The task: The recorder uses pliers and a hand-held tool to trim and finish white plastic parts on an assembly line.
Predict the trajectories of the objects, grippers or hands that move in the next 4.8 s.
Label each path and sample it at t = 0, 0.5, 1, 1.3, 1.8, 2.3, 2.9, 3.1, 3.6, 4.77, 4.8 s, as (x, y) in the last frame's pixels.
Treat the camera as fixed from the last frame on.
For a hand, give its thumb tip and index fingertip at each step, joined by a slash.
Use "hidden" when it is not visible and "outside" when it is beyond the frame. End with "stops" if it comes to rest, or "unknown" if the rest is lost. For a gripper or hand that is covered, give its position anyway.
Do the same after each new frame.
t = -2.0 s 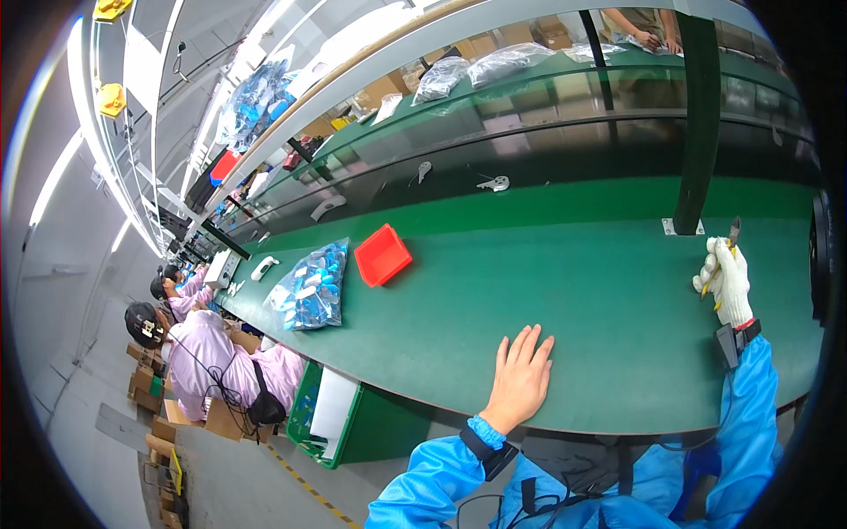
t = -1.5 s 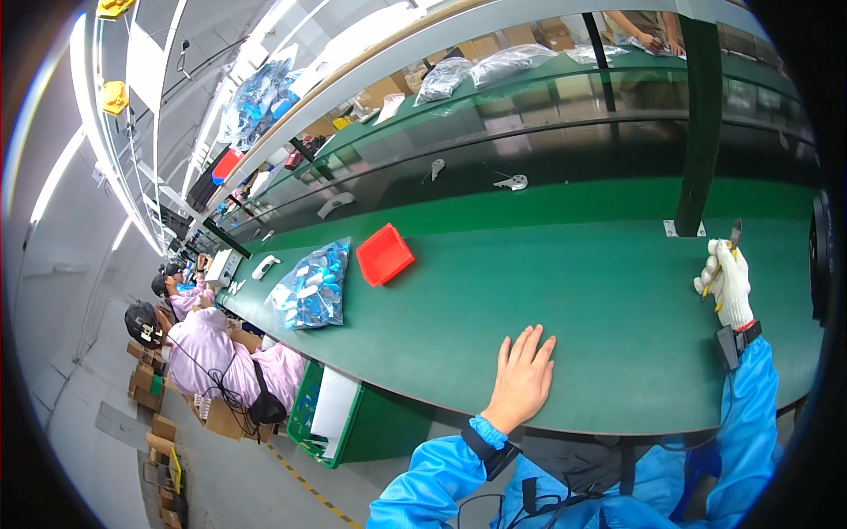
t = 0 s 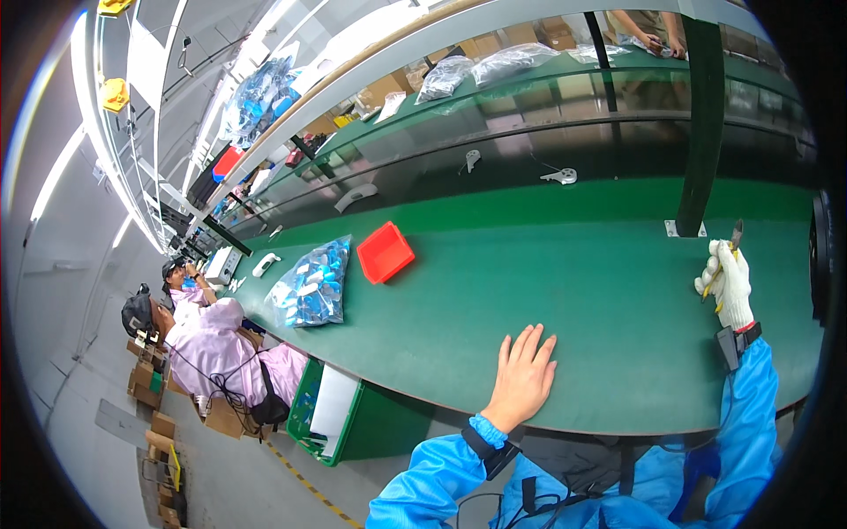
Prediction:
yellow-handled cutting pliers: (732, 253) (731, 252) (727, 258) (726, 257) (718, 257) (713, 253) stops

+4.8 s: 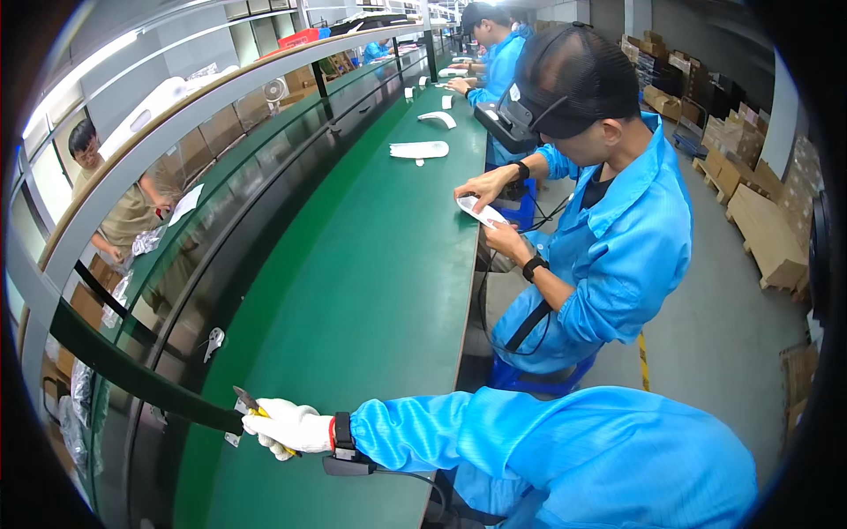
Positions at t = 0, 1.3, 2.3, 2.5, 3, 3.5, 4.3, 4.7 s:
left hand: outside outside outside outside outside outside outside (178, 482)/(170, 481)

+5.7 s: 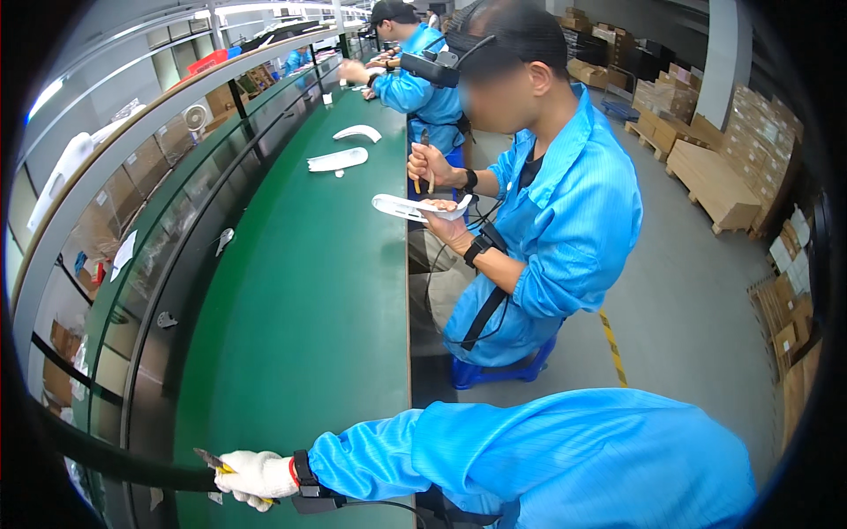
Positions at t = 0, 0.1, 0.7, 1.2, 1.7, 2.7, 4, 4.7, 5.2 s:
yellow-handled cutting pliers: (228, 471) (228, 476) outside outside outside outside outside stops
right hand: (222, 482)/(228, 484) (223, 485)/(230, 489) outside outside outside outside outside outside outside

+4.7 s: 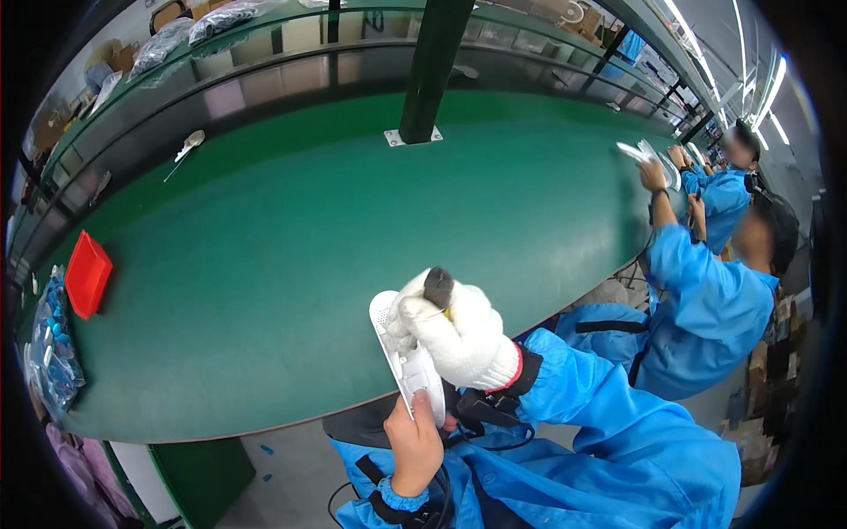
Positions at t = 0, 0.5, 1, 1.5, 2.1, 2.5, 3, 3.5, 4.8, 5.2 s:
yellow-handled cutting pliers: (439, 299) (441, 295) (436, 305) (415, 322) (501, 311) (551, 363) (576, 455) (573, 508) outside (535, 517)
long white plastic shell with grille: (408, 360) (406, 362) (406, 363) (400, 371) (440, 382) (451, 438) (434, 516) outside outside outside
left hand: (419, 392)/(436, 398) (420, 393)/(432, 395) (421, 395)/(431, 397) (418, 401)/(431, 403) (416, 441)/(415, 410) (430, 469)/(426, 445) (437, 525)/(446, 505) outside outside outside
right hand: (405, 304)/(395, 310) (423, 290)/(405, 301) (404, 304)/(394, 310) (390, 321)/(386, 323) (463, 322)/(457, 273) (513, 369)/(500, 340) (529, 467)/(529, 441) (526, 525)/(527, 505) outside (522, 520)/(485, 507)

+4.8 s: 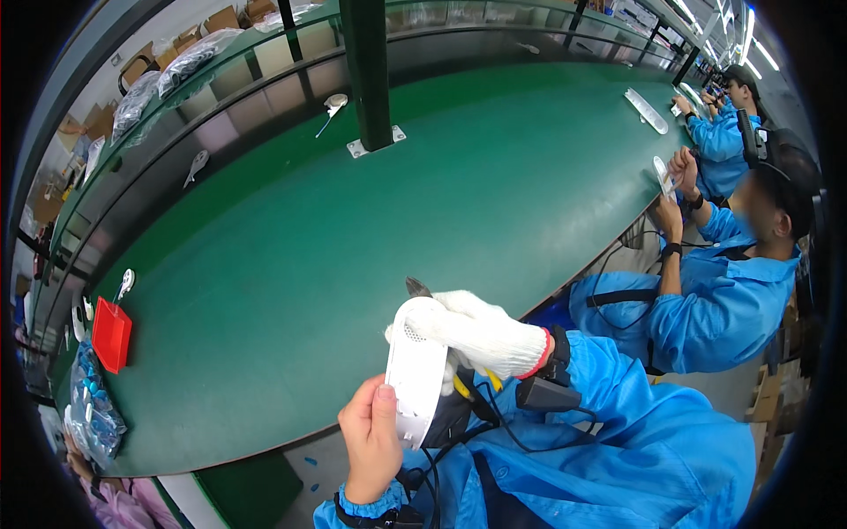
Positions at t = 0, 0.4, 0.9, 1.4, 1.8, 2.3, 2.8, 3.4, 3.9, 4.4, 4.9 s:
yellow-handled cutting pliers: (443, 324) (455, 291) (464, 334) (472, 341) (479, 361) (494, 369) (501, 371) (502, 387) (505, 396) (498, 406) (495, 412)
long white plastic shell with grille: (414, 374) (427, 390) (437, 391) stops
left hand: (385, 383)/(400, 375) (420, 398)/(443, 394) (408, 398)/(454, 382) (396, 385)/(461, 380) (402, 385)/(466, 385) (405, 387)/(467, 380) (405, 388)/(463, 375) (403, 390)/(463, 380) (403, 391)/(460, 383) (404, 394)/(453, 381) (410, 396)/(445, 375)
right hand: (418, 319)/(399, 340) (438, 276)/(429, 288) (449, 330)/(433, 345) (454, 336)/(435, 346) (472, 362)/(446, 357) (489, 363)/(469, 360) (507, 363)/(477, 370) (496, 382)/(476, 384) (499, 393)/(479, 394) (489, 412)/(467, 404) (476, 414)/(459, 412)

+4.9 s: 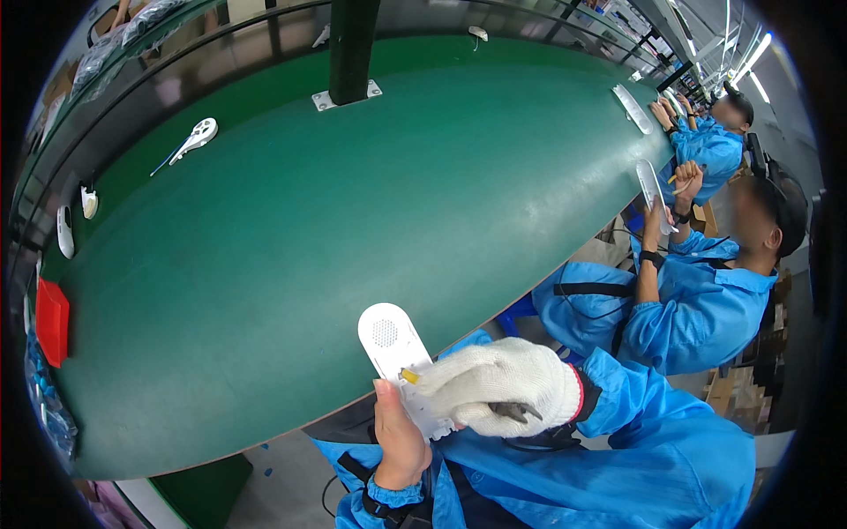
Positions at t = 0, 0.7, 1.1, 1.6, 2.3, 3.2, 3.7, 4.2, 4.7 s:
yellow-handled cutting pliers: (483, 402) (489, 390) (487, 392) (479, 396) (452, 392) (452, 394) (505, 352) (459, 221) (473, 279)
long white plastic shell with grille: (404, 372) (407, 381) (407, 379) (383, 353) (375, 347) (377, 340) (378, 347) (379, 351) (373, 373)
left hand: (375, 378)/(412, 354) (375, 389)/(440, 373) (401, 411)/(429, 383) (393, 398)/(409, 383) (384, 391)/(403, 378) (387, 389)/(398, 375) (386, 386)/(404, 377) (354, 413)/(345, 390) (329, 403)/(330, 378)
right hand: (460, 404)/(440, 402) (478, 394)/(459, 400) (469, 391)/(444, 401) (461, 389)/(437, 402) (429, 383)/(410, 393) (429, 392)/(409, 399) (479, 347)/(450, 352) (425, 230)/(418, 227) (434, 321)/(436, 282)

